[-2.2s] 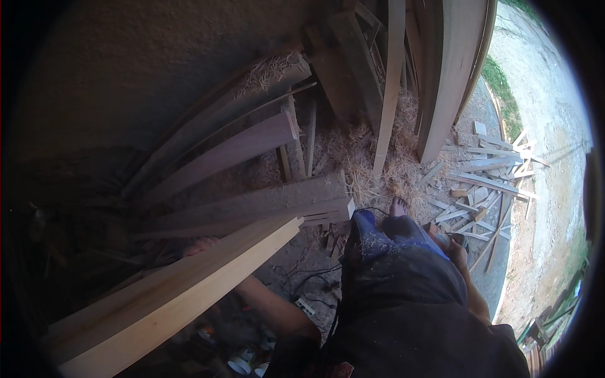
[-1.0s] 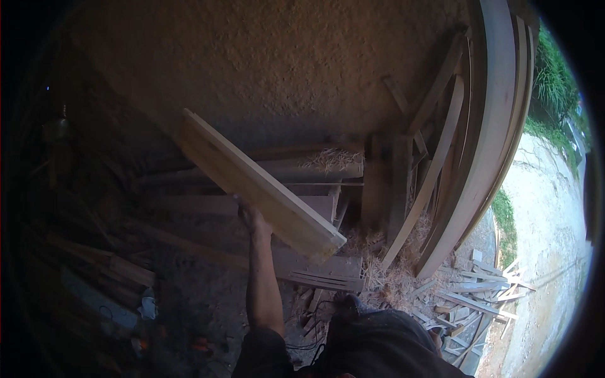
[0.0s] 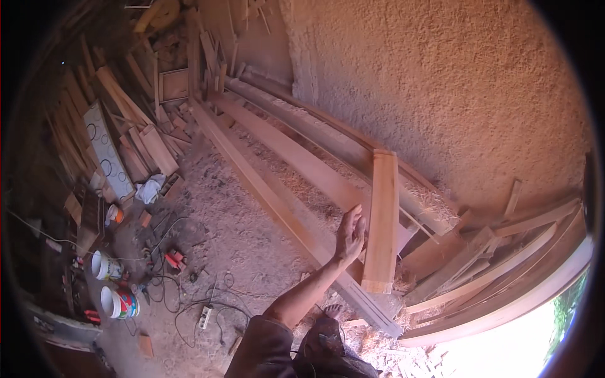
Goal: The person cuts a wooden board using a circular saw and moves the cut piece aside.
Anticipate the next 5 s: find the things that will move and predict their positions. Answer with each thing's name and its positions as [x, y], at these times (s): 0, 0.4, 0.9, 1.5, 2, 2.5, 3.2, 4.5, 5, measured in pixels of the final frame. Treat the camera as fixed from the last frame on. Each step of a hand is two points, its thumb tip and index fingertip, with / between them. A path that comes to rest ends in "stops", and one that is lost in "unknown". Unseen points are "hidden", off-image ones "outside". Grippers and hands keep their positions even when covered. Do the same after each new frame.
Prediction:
handheld circular saw: hidden outside [408, 358] [198, 179] [174, 143] [165, 119] [167, 99] [178, 92] [178, 92]
left hand: [360, 219]/[357, 208] [289, 326]/[289, 323] [258, 325]/[260, 328] [200, 283]/[203, 283] [183, 245]/[186, 247] [168, 201]/[168, 203] [168, 120]/[173, 104] [178, 111]/[186, 108] [179, 116]/[186, 113]
right hand: [395, 351]/[398, 344] [404, 359]/[408, 347] [400, 355]/[409, 328] [195, 192]/[206, 174] [170, 152]/[177, 149] [160, 124]/[169, 122] [158, 104]/[164, 101] [164, 91]/[169, 90] [163, 91]/[169, 91]

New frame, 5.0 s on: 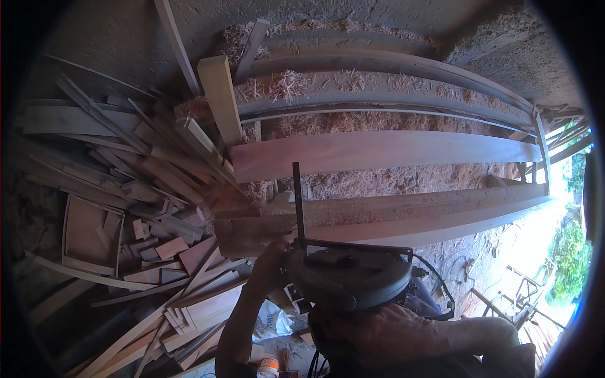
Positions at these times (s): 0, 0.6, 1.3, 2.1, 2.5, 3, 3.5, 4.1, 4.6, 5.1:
handheld circular saw: [348, 281] [409, 268] [477, 179] [474, 211] [406, 289] [355, 297] [351, 283] [348, 283] [340, 283] [331, 284]
long wooden beam with slotted ends: [440, 224] [440, 224] [437, 226] [415, 232] [435, 226] stops
left hand: [295, 266]/[290, 244] [313, 247]/[289, 246] [365, 225]/[338, 239] [317, 238]/[289, 244] [296, 286]/[259, 260] [282, 268]/[283, 242] [291, 272]/[284, 246] [294, 269]/[287, 250] [291, 278]/[283, 239] [290, 270]/[286, 246]
right hand: [344, 347]/[324, 322] [443, 307]/[435, 278] [486, 190]/[477, 163] [494, 243]/[483, 219] [436, 328]/[422, 306] [356, 358]/[339, 339] [346, 349]/[327, 328] [343, 351]/[326, 333] [338, 348]/[322, 331] [329, 359]/[305, 324]

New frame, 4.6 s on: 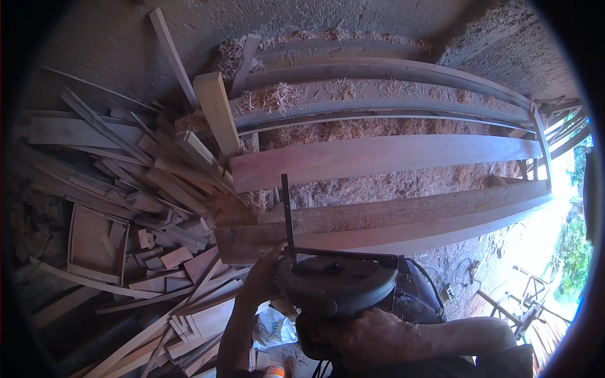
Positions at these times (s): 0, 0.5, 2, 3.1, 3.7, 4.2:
left hand: [293, 282]/[286, 244] [292, 275]/[288, 251] [290, 277]/[287, 252] [290, 279]/[286, 247] [289, 277]/[288, 248] [286, 272]/[289, 247]
right hand: [332, 350]/[317, 333] [322, 360]/[300, 325] [319, 362]/[300, 320] [332, 346]/[324, 336] [330, 348]/[303, 327] [337, 344]/[310, 321]

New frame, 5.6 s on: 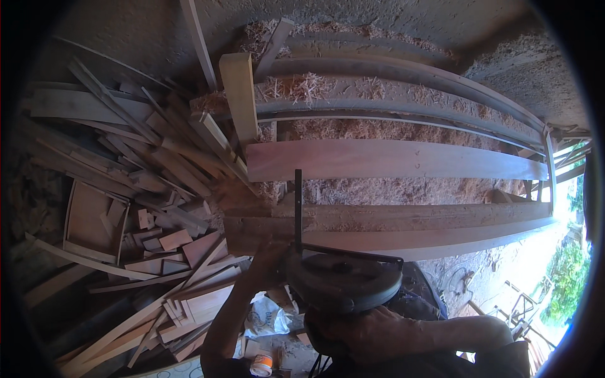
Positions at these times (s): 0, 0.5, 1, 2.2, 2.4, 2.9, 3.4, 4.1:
right hand: [340, 343]/[325, 327] [340, 344]/[323, 326] [336, 349]/[315, 322] [329, 350]/[310, 322] [328, 351]/[312, 322] [327, 348]/[310, 319] stops

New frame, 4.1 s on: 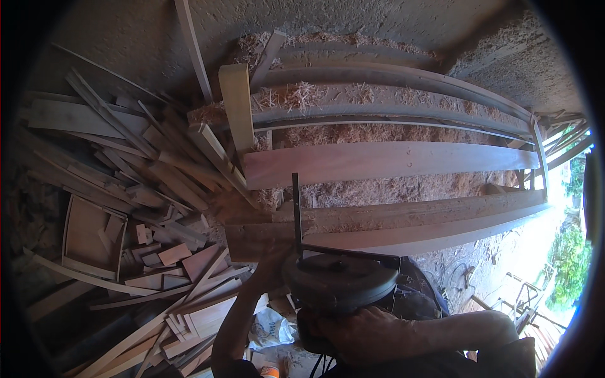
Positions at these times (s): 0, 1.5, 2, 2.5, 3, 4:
handheld circular saw: [338, 283] [321, 316] [353, 346] [411, 336] [464, 263] [420, 233]
left hand: [296, 274]/[297, 250] [248, 340]/[245, 338] [324, 370]/[321, 368] [354, 350]/[351, 347] [423, 264]/[394, 252] [382, 246]/[371, 234]
right hand: [334, 343]/[318, 315] [339, 373]/[307, 359] [388, 372]/[353, 377] [436, 347]/[416, 348] [449, 298]/[453, 289] [412, 282]/[407, 274]

